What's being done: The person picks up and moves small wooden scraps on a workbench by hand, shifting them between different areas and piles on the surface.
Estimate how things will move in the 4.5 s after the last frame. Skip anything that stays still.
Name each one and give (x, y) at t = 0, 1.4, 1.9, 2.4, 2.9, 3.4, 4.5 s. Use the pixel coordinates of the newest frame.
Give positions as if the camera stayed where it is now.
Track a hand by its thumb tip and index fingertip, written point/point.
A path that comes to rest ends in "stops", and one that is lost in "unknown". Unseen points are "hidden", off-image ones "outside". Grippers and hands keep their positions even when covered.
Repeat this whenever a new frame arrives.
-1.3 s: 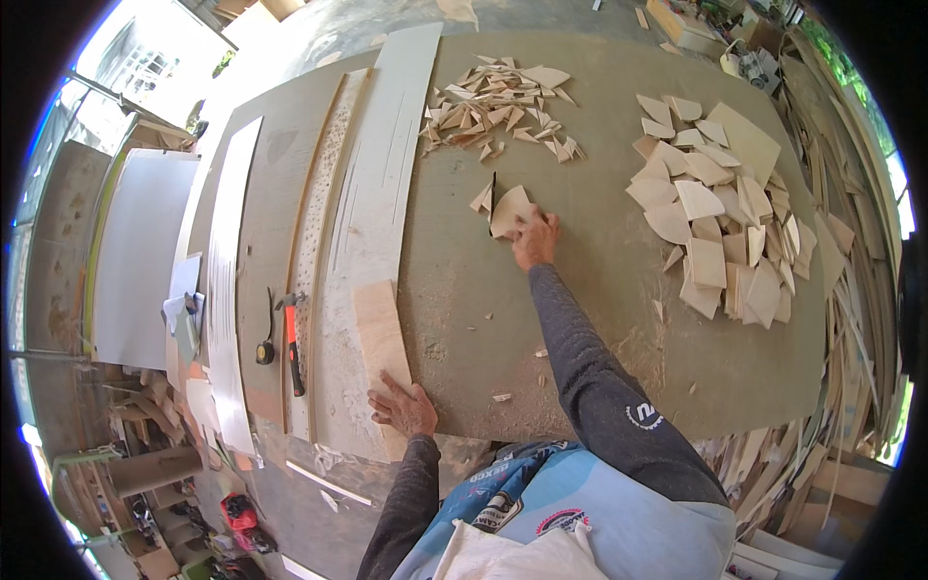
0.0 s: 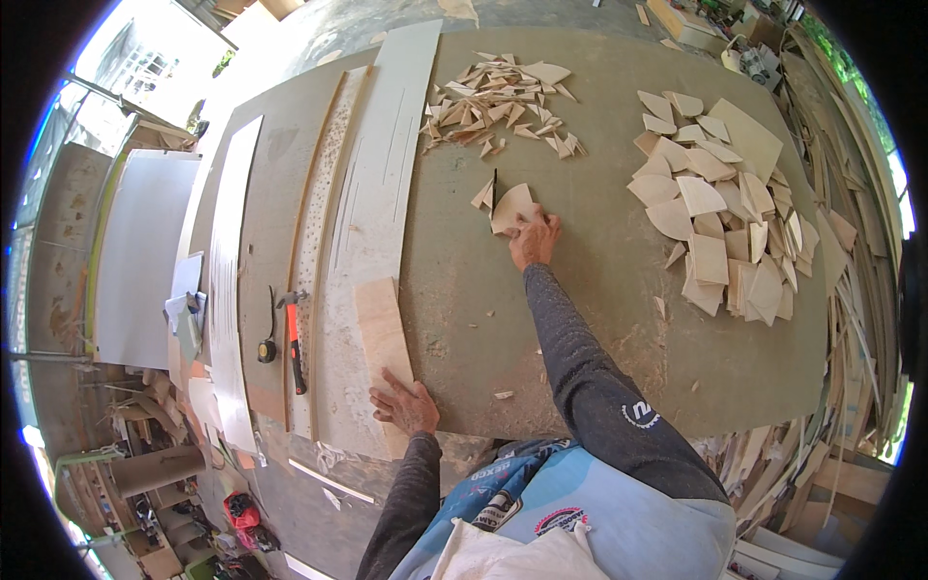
fan-shaped plywood piece: (512, 209) (518, 193) (524, 189) (519, 209) (515, 210) (515, 206) (523, 225)
right hand: (511, 233)/(515, 221) (512, 210)/(524, 203) (525, 210)/(530, 181) (526, 232)/(521, 197) (520, 233)/(517, 199) (519, 231)/(516, 198) (523, 250)/(535, 217)

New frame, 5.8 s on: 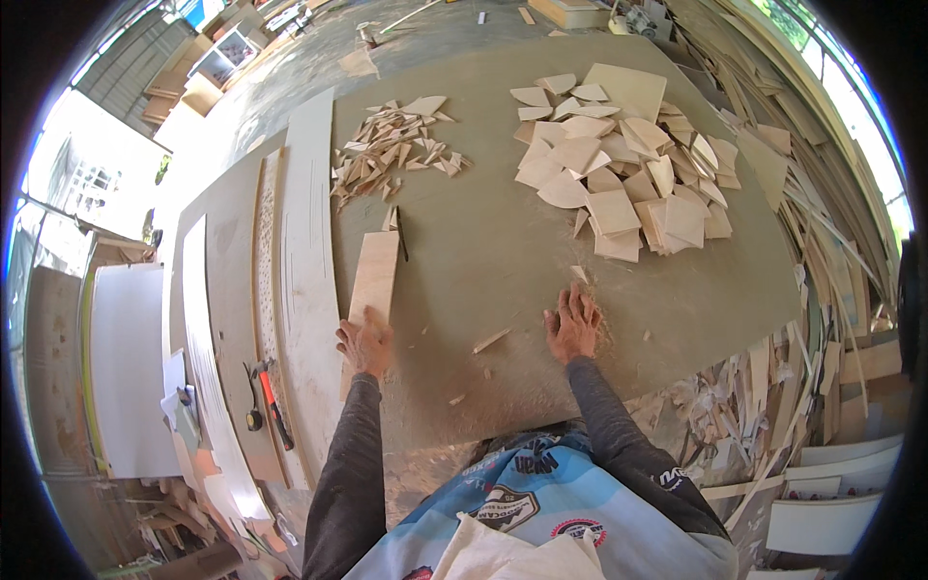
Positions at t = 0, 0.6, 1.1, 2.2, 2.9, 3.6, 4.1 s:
long rectangular plywood board: (371, 297) (334, 187) (319, 346) (347, 412) stops
square plywood piece: (612, 212) (612, 212) (612, 212) (617, 208) (497, 277) (476, 285) (432, 267)
left hand: (387, 333)/(365, 309) (350, 207)/(327, 200) (346, 365)/(317, 365) (383, 413)/(356, 429) stops
right hand: (548, 315)/(565, 293) (546, 317)/(562, 294) (545, 313)/(561, 292) (611, 235)/(622, 191) (482, 278)/(523, 261) (490, 307)/(484, 266) (447, 290)/(441, 255)

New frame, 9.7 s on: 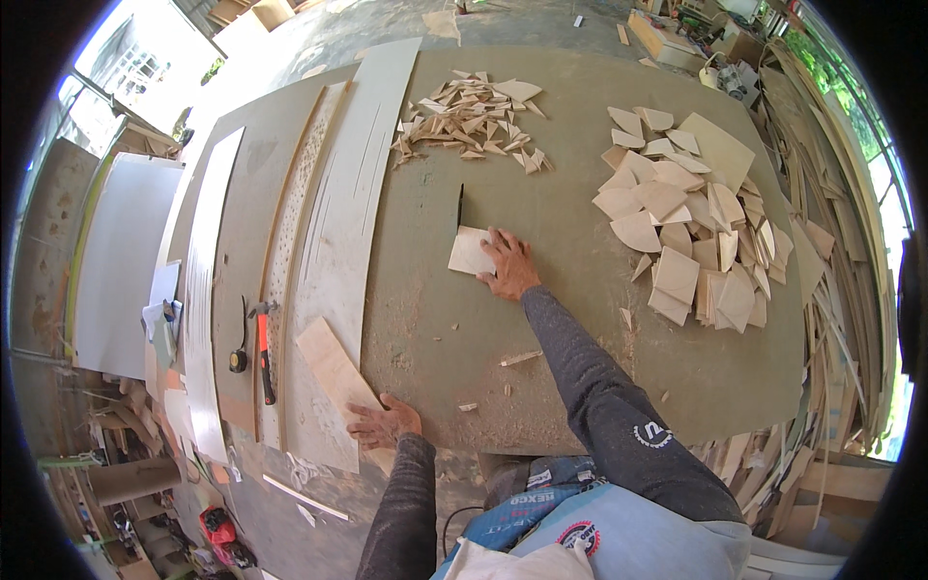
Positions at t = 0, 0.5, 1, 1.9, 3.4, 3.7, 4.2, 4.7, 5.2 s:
square plywood piece: (473, 252) (471, 253) (470, 248) (472, 233) (477, 247) stops
right hand: (481, 278)/(485, 243) (479, 279)/(485, 245) (476, 273)/(485, 240) (478, 258)/(485, 227) (481, 277)/(486, 242) (482, 279)/(486, 244) (478, 275)/(484, 242) stops

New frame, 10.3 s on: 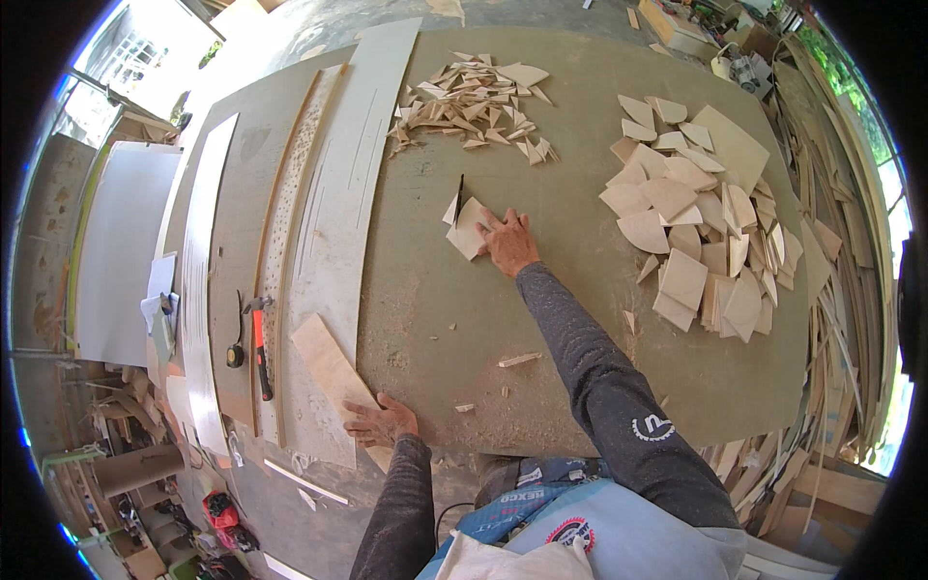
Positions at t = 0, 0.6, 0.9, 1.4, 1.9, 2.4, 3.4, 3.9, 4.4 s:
square plywood piece: (470, 229) (479, 206) (482, 210) (476, 231) stops
right hand: (480, 250)/(480, 228) (482, 230)/(482, 209) (486, 236)/(486, 215) (485, 258)/(481, 233) (486, 254)/(481, 233) stops

